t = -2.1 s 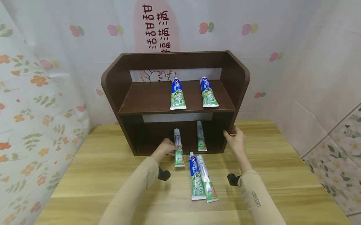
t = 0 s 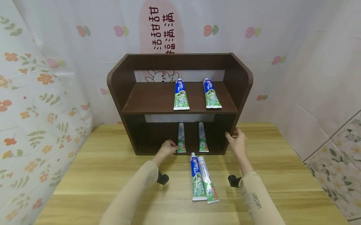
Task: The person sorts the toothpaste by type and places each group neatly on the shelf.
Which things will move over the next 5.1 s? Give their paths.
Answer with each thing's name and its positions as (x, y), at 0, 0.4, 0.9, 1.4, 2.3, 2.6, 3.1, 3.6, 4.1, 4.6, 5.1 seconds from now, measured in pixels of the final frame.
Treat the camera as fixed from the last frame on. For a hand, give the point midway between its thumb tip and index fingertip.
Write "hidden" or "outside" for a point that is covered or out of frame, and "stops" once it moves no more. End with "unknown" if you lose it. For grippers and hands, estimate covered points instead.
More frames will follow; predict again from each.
blue and green toothpaste tube: (197, 178) (197, 178) (197, 178) (197, 177) (195, 179) (189, 176) (179, 169) (169, 164) (156, 155) (149, 128) (149, 101)
left hand: (179, 147) (182, 155) (193, 166) (200, 176) (198, 179) (192, 176) (181, 168) (170, 161) (157, 152) (150, 126) (149, 99)

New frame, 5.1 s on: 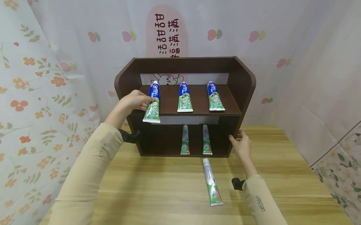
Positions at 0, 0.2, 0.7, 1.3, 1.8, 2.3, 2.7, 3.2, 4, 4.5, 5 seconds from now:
silver and green toothpaste tube: (212, 182) (212, 182) (212, 182) (212, 182) (212, 182) (212, 182) (212, 182) (211, 182) (205, 179) (191, 172) (178, 160)
left hand: (154, 101) (154, 97) (152, 93) (151, 95) (155, 113) (185, 143) (202, 165) (212, 178) (208, 178) (193, 169) (178, 157)

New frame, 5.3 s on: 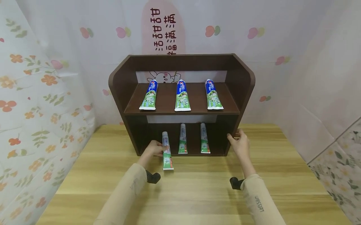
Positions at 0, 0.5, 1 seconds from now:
silver and green toothpaste tube: (167, 151) (159, 143) (158, 140)
left hand: (168, 148) (160, 140) (158, 137)

